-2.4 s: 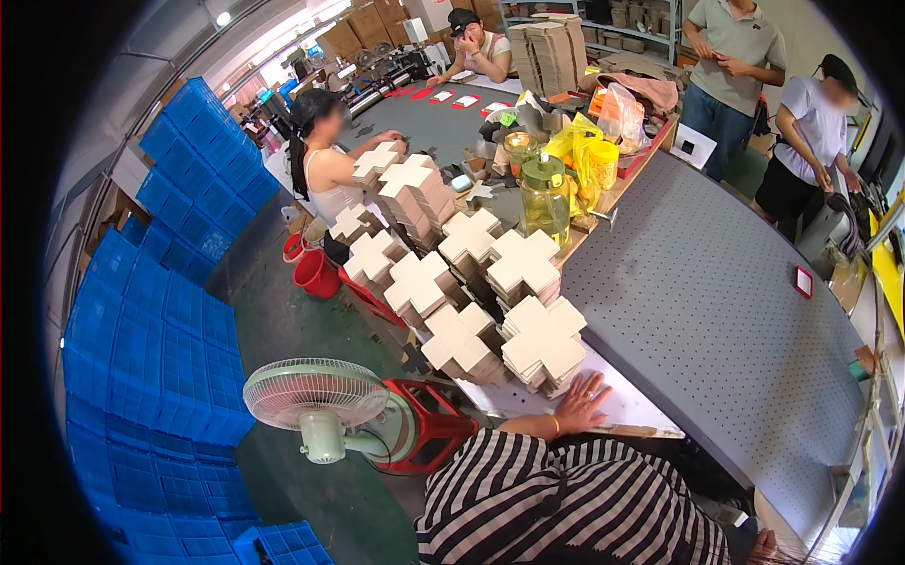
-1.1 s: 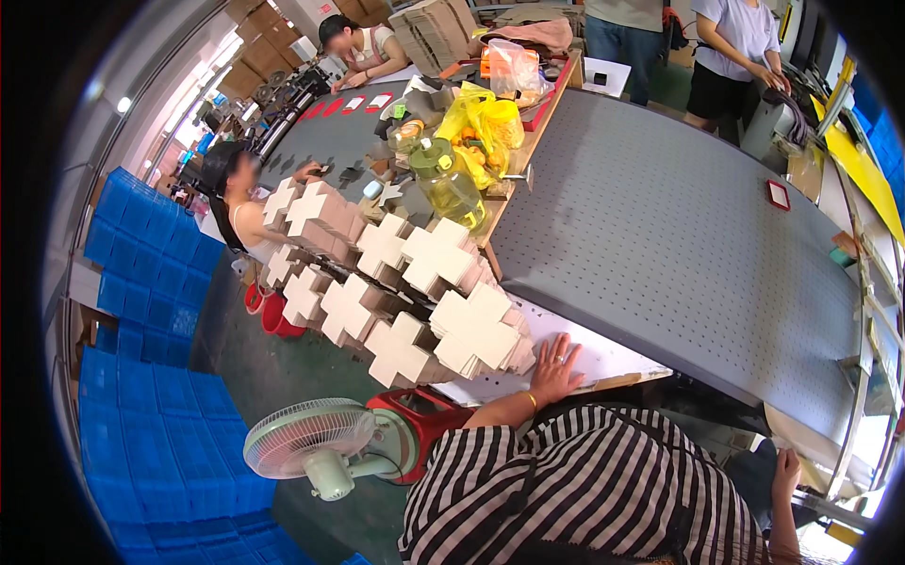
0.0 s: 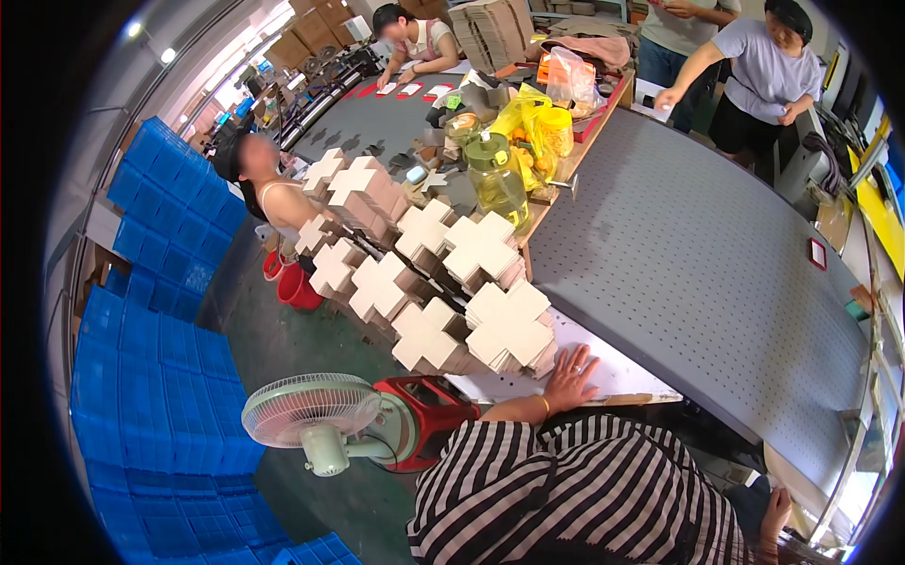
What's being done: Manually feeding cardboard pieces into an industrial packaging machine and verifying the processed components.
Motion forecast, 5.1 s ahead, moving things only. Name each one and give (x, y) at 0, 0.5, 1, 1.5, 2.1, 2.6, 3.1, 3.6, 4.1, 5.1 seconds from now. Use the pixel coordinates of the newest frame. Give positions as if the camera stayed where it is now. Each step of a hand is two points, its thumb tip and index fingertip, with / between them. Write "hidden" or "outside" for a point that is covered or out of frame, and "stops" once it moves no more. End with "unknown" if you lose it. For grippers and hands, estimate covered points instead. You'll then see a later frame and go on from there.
black cross-shaped box blank: hidden hidden hidden hidden (552, 222) (559, 221) (651, 248) hidden hidden hidden
right hand: (778, 488)/(775, 499) (778, 487)/(774, 499) (778, 488)/(775, 500) (777, 488)/(774, 500) (775, 492)/(772, 502) (770, 499)/(768, 512) (761, 497)/(761, 504) outside unknown

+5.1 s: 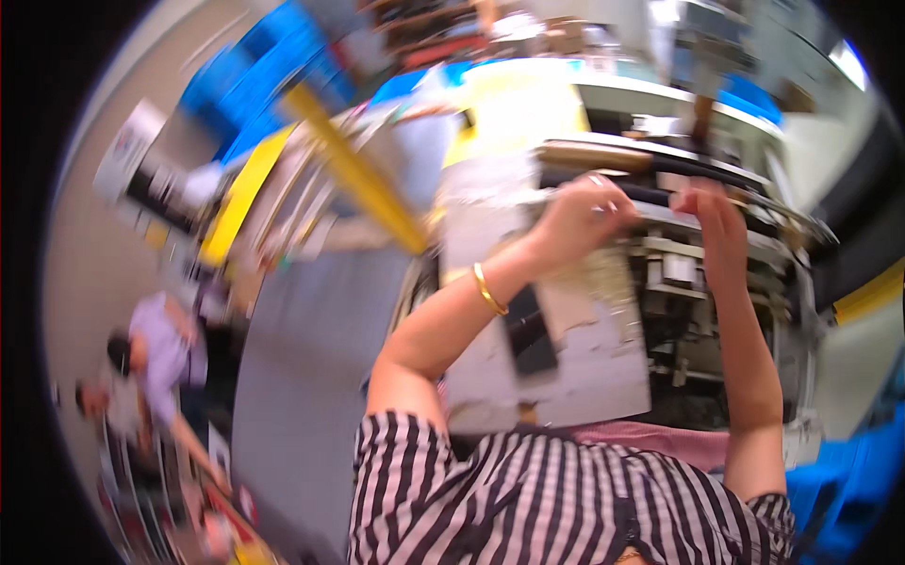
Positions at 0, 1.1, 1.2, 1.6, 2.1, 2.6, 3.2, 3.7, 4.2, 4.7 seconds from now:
black cross-shaped box blank: hidden (327, 548) (327, 553) (304, 390) (601, 393) (673, 222) hidden hidden hidden hidden
black cross-shaped box blank: hidden hidden hidden hidden hidden hidden hidden outside (307, 552) (262, 444)
left hand: (632, 216)/(625, 215) (329, 553)/(334, 554) (329, 553)/(332, 556) (298, 391)/(304, 389) (592, 386)/(600, 376) (657, 220)/(665, 194) (646, 197)/(640, 141) (307, 457)/(312, 458) (330, 562)/(328, 561) (287, 432)/(291, 433)
right hand: (702, 196)/(683, 190) (444, 332)/(447, 326) (441, 332)/(443, 326) (412, 385)/(390, 370) (610, 388)/(607, 347) (686, 225)/(695, 177) (729, 186)/(719, 172) (400, 409)/(403, 406) (337, 426)/(339, 421) (343, 432)/(336, 426)

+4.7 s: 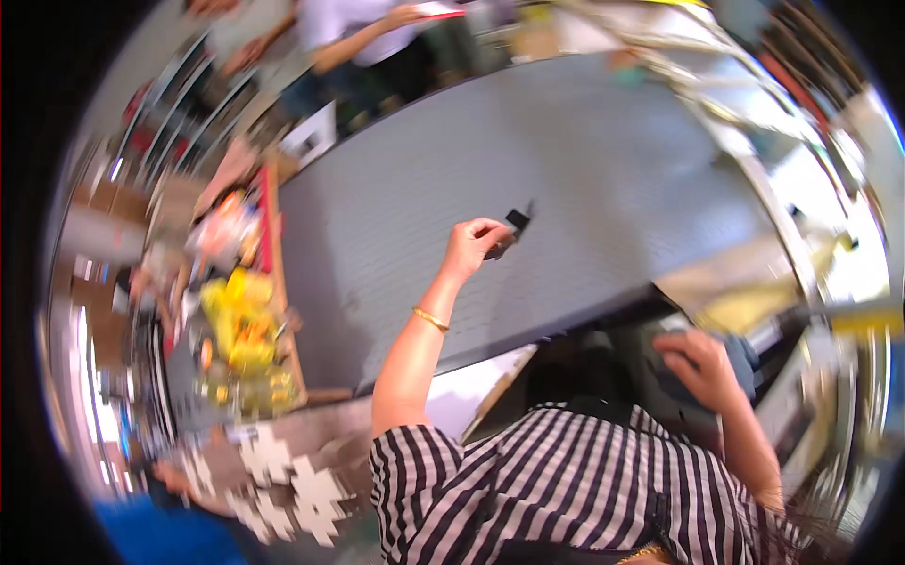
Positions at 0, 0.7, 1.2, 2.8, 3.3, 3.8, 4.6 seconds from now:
black cross-shaped box blank: (509, 232) (809, 557) (869, 471) hidden hidden hidden hidden
black cross-shaped box blank: hidden hidden hidden (327, 342) (581, 256) (797, 503) (881, 451)
left hand: (507, 228)/(508, 233) (797, 510)/(803, 506) (875, 448)/(890, 431) (326, 353)/(324, 350) (565, 268)/(566, 268) (794, 509)/(800, 505) unknown
right hand: (668, 362)/(663, 345) (791, 529)/(807, 512) (869, 467)/(876, 456) (602, 366)/(590, 348) (690, 391)/(689, 368) (783, 519)/(798, 501) unknown

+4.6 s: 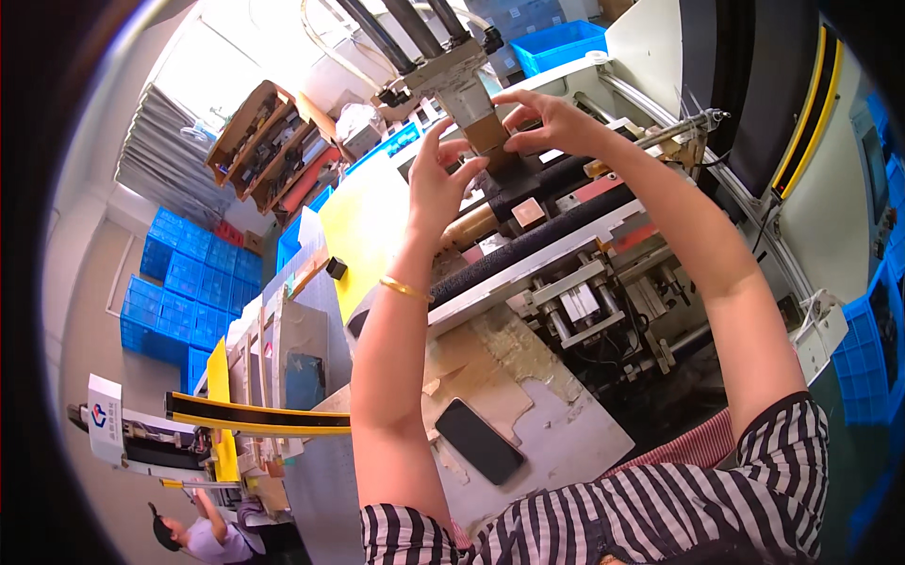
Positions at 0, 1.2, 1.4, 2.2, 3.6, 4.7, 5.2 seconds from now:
black cross-shaped box blank: hidden outside outside (438, 530) hidden hidden hidden
black cross-shaped box blank: hidden hidden hidden hidden hidden outside (409, 530)
left hand: (485, 162)/(451, 119) outside outside (429, 538)/(421, 532) (419, 407)/(417, 399) outside (402, 541)/(394, 537)
right hand: (511, 146)/(493, 106) outside outside (462, 514)/(435, 499) (530, 472)/(512, 470) outside (428, 518)/(400, 505)

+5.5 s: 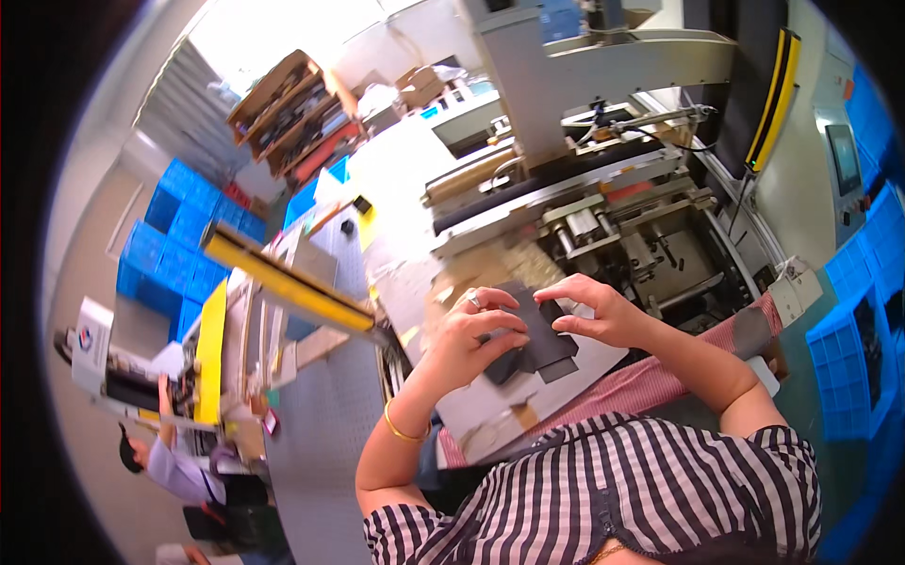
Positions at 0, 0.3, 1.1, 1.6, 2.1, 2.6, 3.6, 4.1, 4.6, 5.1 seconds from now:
black cross-shaped box blank: (537, 333) (557, 245) hidden hidden hidden hidden hidden hidden hidden hidden
left hand: (517, 343)/(518, 327) (545, 267)/(542, 232) (492, 223)/(475, 179) (402, 393)/(395, 391) (397, 399)/(390, 400) (439, 430)/(429, 420) (649, 459)/(646, 469) (684, 471)/(675, 474) (428, 529)/(431, 526) outside
right hand: (554, 330)/(538, 298) (576, 252)/(567, 203) (636, 191)/(629, 163) (732, 303)/(730, 305) (721, 292)/(721, 296) (692, 312)/(697, 303) (698, 331)/(700, 312) (717, 317)/(714, 299) (501, 484)/(490, 481) (435, 519)/(431, 516)

